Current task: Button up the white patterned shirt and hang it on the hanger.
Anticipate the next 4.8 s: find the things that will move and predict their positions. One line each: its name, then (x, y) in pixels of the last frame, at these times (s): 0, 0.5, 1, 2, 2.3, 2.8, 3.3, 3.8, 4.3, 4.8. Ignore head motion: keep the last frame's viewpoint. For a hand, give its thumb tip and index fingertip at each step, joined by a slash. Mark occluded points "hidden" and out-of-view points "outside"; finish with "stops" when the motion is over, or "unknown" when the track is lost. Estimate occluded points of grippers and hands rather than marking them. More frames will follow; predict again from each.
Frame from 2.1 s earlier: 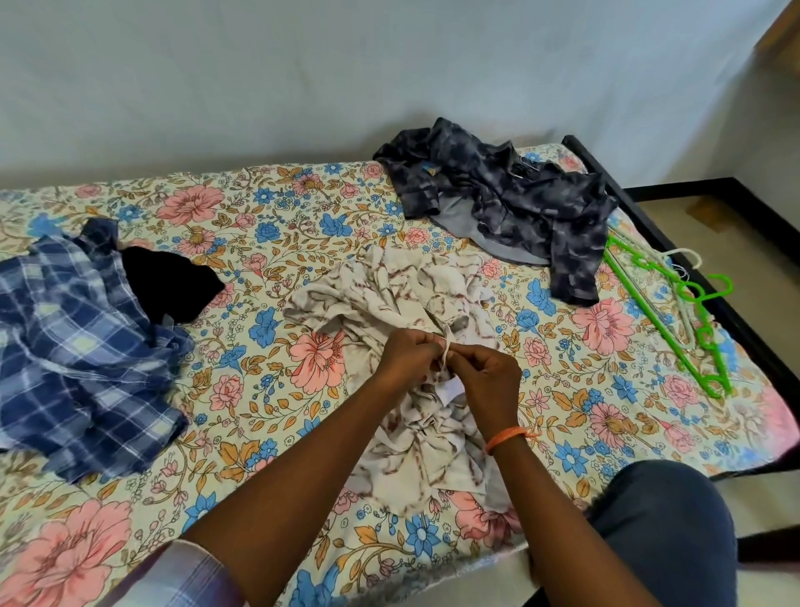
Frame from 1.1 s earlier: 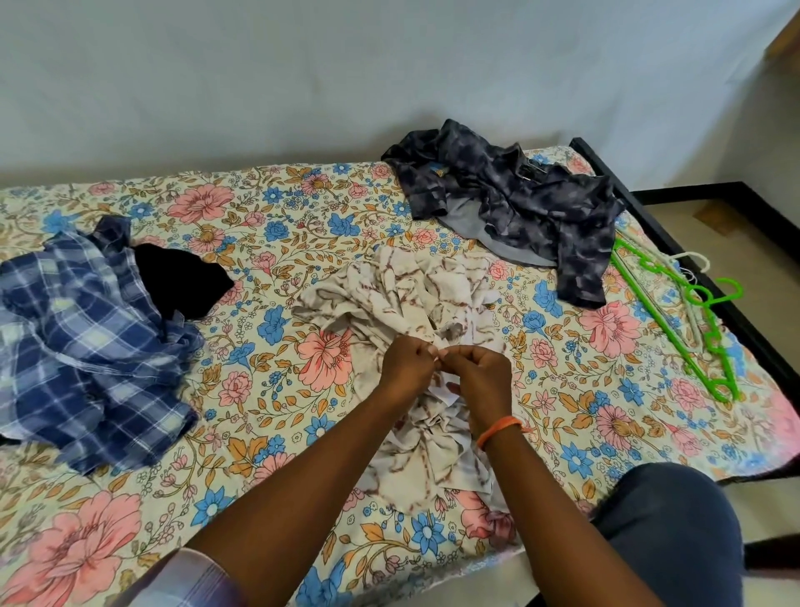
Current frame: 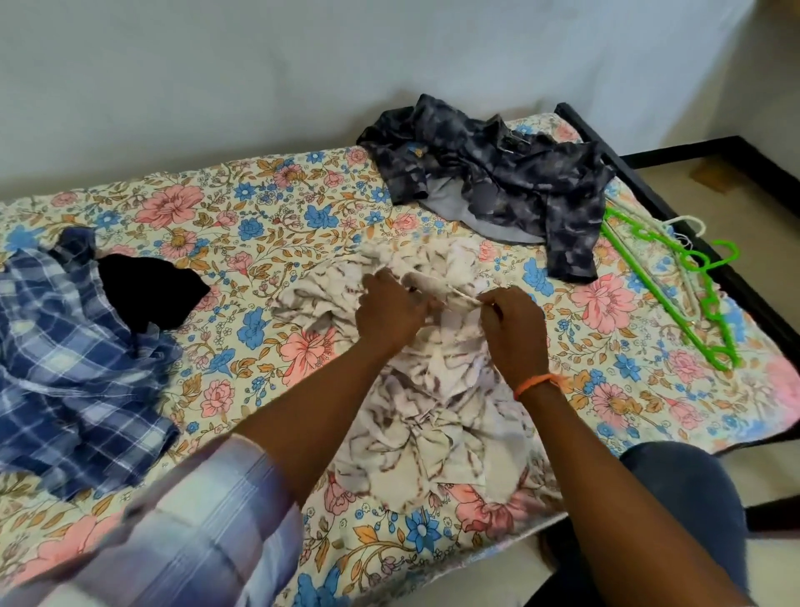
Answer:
white patterned shirt: (419, 369) (434, 359) (455, 370) (444, 349) (446, 351) (453, 366) (448, 375) (449, 391) (448, 391) (446, 379)
metal wire hanger: hidden hidden hidden (671, 287) (672, 292) (699, 309) (715, 298) (729, 313) (696, 313) (671, 290)
whitish plastic hanger: (671, 248) (671, 248) (671, 248) (657, 257) (657, 262) (655, 262) (623, 262) stops
left hand: (424, 294)/(382, 276) (371, 197)/(389, 201) (493, 287)/(485, 291) (489, 285)/(490, 292) (489, 285)/(486, 291) (486, 292)/(479, 302) (483, 300)/(476, 311) (487, 302)/(480, 317) (488, 315)/(480, 327) (501, 322)/(489, 332)
right hand: (491, 304)/(483, 302) (546, 270)/(544, 263) (613, 307)/(611, 319) (682, 313)/(693, 315) (686, 328)/(692, 328) (682, 349)/(696, 366) (739, 314)/(738, 328) (694, 368)/(690, 371) (694, 346)/(674, 372) (665, 325)/(691, 328)

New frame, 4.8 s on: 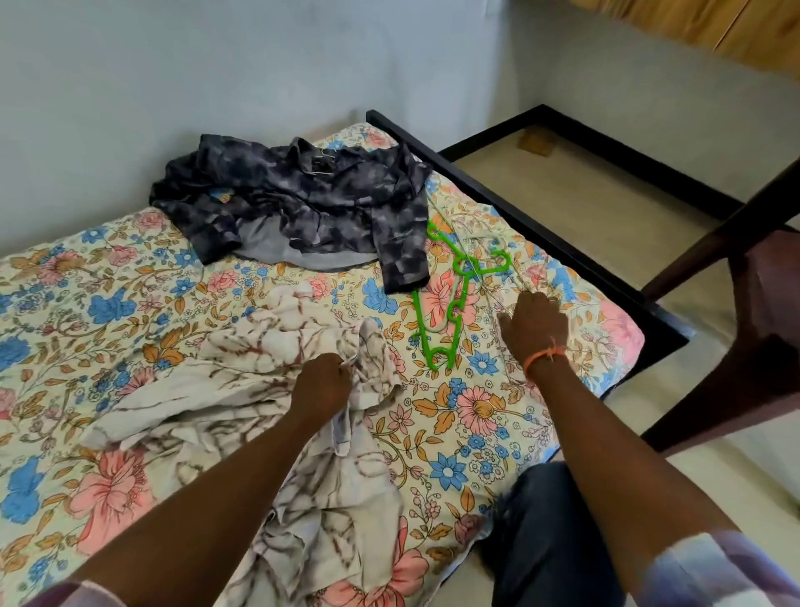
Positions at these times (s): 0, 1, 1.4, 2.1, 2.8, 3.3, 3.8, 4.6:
white patterned shirt: (294, 457) (265, 391) stops
metal wire hanger: (494, 275) (503, 283) (507, 284) (525, 294) (554, 286) (538, 267) (540, 252) (585, 233)
metal wire hanger: hidden hidden (501, 316) (495, 329) (478, 341) (483, 333) (477, 343) hidden
whitish plastic hanger: (452, 263) (452, 263) (452, 263) (452, 263) (452, 263) (452, 263) (452, 263) (461, 294)
left hand: (343, 364)/(335, 380) (505, 365)/(490, 336) (499, 328)/(492, 351) (485, 357)/(486, 363) (460, 377)/(464, 375) (483, 352)/(468, 365) (479, 258)/(478, 240) (454, 243)/(461, 247)
right hand: (499, 311)/(523, 306) (515, 309)/(514, 320) (525, 314)/(523, 334) (559, 309)/(555, 312) (600, 310)/(588, 317) (582, 290)/(570, 293) (588, 277)/(578, 281) (607, 271)/(598, 276)

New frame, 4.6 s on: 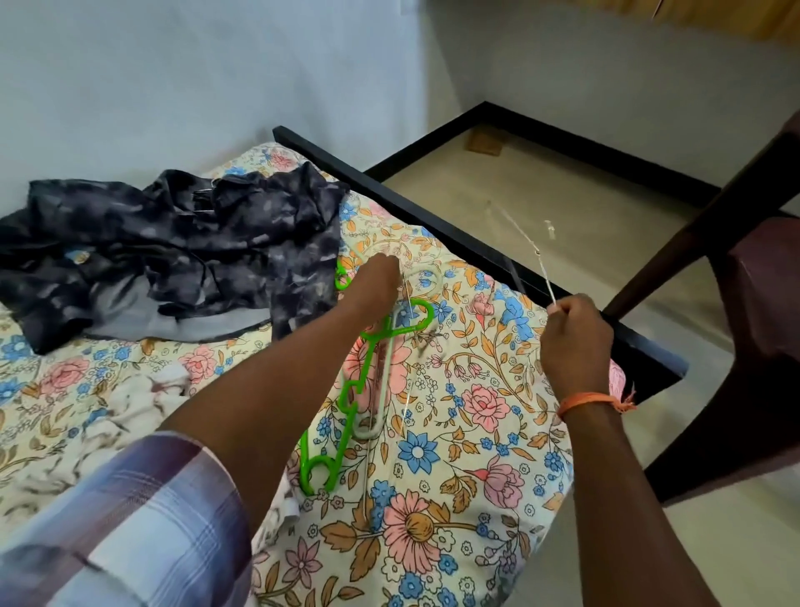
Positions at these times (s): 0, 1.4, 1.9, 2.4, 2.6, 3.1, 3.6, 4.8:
white patterned shirt: (112, 426) outside outside outside outside outside outside outside
metal wire hanger: (528, 257) (253, 527) (243, 407) outside outside hidden outside hidden
green plastic hanger: (356, 369) (196, 503) stops
whitish plastic hanger: (385, 350) (94, 496) (94, 496) hidden hidden hidden hidden hidden
left hand: (374, 282)/(384, 286) (135, 569)/(163, 576) (48, 518)/(85, 510) outside unknown
right hand: (563, 305)/(552, 312) (309, 503)/(265, 551) (305, 419)/(277, 474) outside outside unknown

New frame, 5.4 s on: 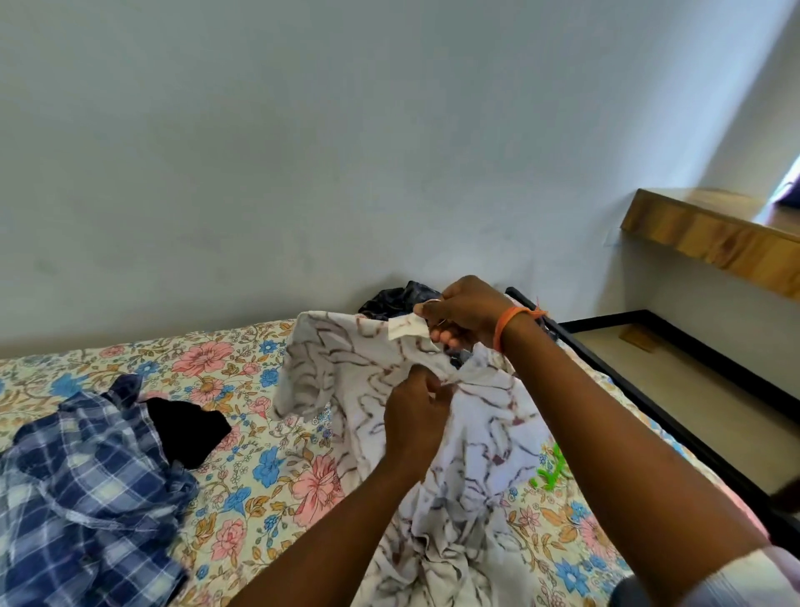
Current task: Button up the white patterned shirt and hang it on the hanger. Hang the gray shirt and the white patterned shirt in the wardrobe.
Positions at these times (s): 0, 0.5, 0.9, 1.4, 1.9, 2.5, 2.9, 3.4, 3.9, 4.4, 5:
white patterned shirt: (450, 457) (452, 434) (459, 463) (434, 450) (423, 442) (408, 457) (426, 482) (459, 520) (627, 409) stops
metal wire hanger: (438, 328) (475, 301) (474, 309) (473, 295) (457, 297) (416, 311) (406, 392) (413, 461) hidden hidden hidden
left hand: (452, 383)/(436, 389) (406, 436)/(406, 444) (408, 447)/(401, 460) (317, 291)/(322, 296) (349, 285)/(352, 282) (335, 312)/(358, 304) (348, 386)/(344, 401) (375, 453)/(371, 457) (546, 386)/(544, 384) outside unknown
right hand: (417, 311)/(432, 323) (465, 263)/(482, 286) (457, 257)/(492, 286) (449, 240)/(473, 258) (445, 233)/(457, 263) (478, 321)/(509, 346) (469, 391)/(492, 412) (480, 466)/(487, 471) (670, 424)/(679, 433) outside unknown

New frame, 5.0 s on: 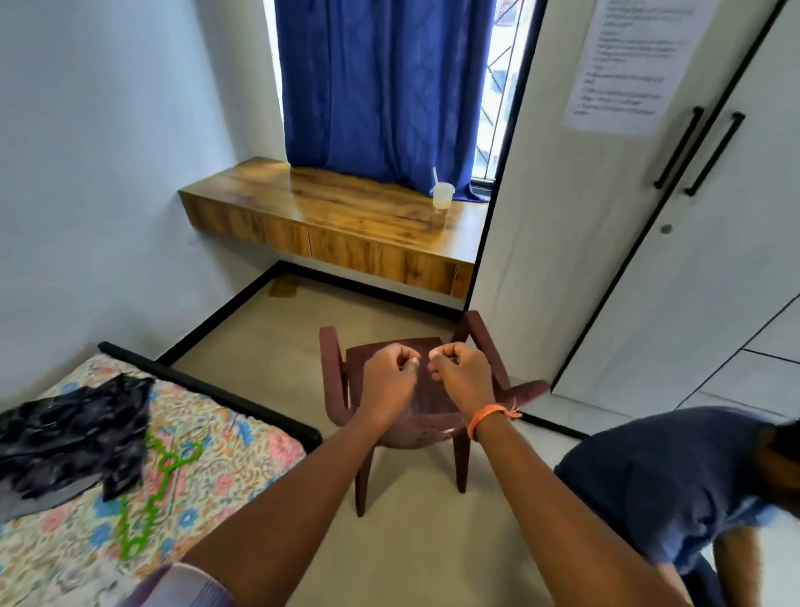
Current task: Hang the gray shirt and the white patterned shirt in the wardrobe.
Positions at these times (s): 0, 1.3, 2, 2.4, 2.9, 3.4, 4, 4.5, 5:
maroon plastic chair: (412, 394) (412, 394) (412, 394) (412, 394) (412, 394) (412, 394) (412, 394) (407, 398) (378, 373)
wardrobe door with paper sheet: (588, 188) (588, 188) (613, 153) (601, 167) (595, 179) (574, 180) stops
plain wardrobe door with keyhole: (700, 250) (700, 250) (772, 213) (790, 212) (768, 219) (610, 326) stops
left hand: (415, 358)/(421, 357) (668, 166)/(656, 162) (677, 158)/(677, 162) (677, 163)/(678, 174) (665, 177)/(669, 183) (585, 211)/(597, 210) (422, 338)/(419, 345) (376, 406)/(355, 421) (354, 384)/(340, 400)
right hand: (435, 355)/(431, 359) (702, 172)/(726, 166) (733, 170)/(716, 185) (747, 174)/(733, 186) (711, 175)/(722, 178) (672, 197)/(684, 185) (525, 307)/(529, 320) (503, 380)/(511, 375) (463, 338)/(470, 333)

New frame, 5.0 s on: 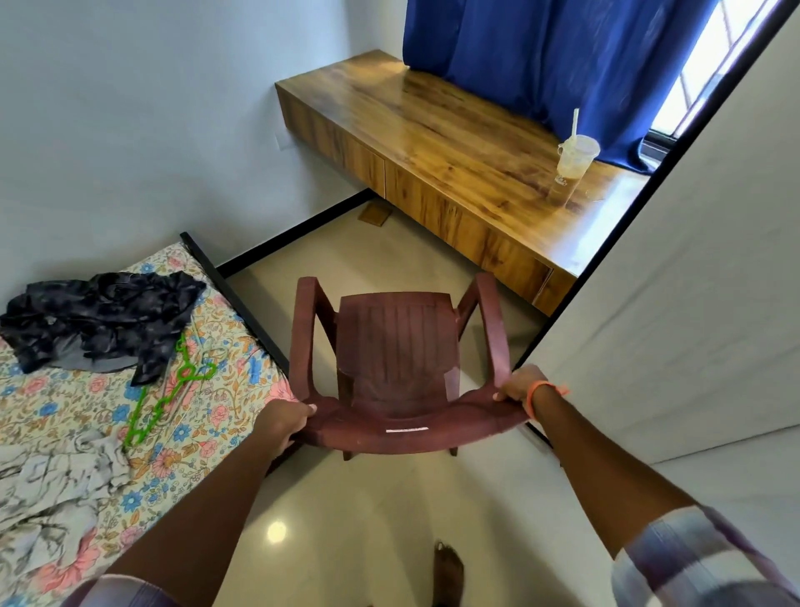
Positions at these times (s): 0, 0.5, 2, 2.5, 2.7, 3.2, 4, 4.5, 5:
maroon plastic chair: (398, 369) (426, 347) (638, 405) stops
wardrobe door with paper sheet: (700, 300) (700, 300) (700, 300) (700, 300) (700, 300) (700, 300) outside outside (624, 188)
plain wardrobe door with keyhole: (750, 482) (750, 482) outside hidden hidden hidden hidden hidden hidden
left hand: (315, 408)/(296, 417) (358, 361)/(342, 356) outside outside outside outside outside outside (679, 221)/(681, 251)
right hand: (489, 400)/(507, 393) (528, 362)/(532, 367) outside unknown

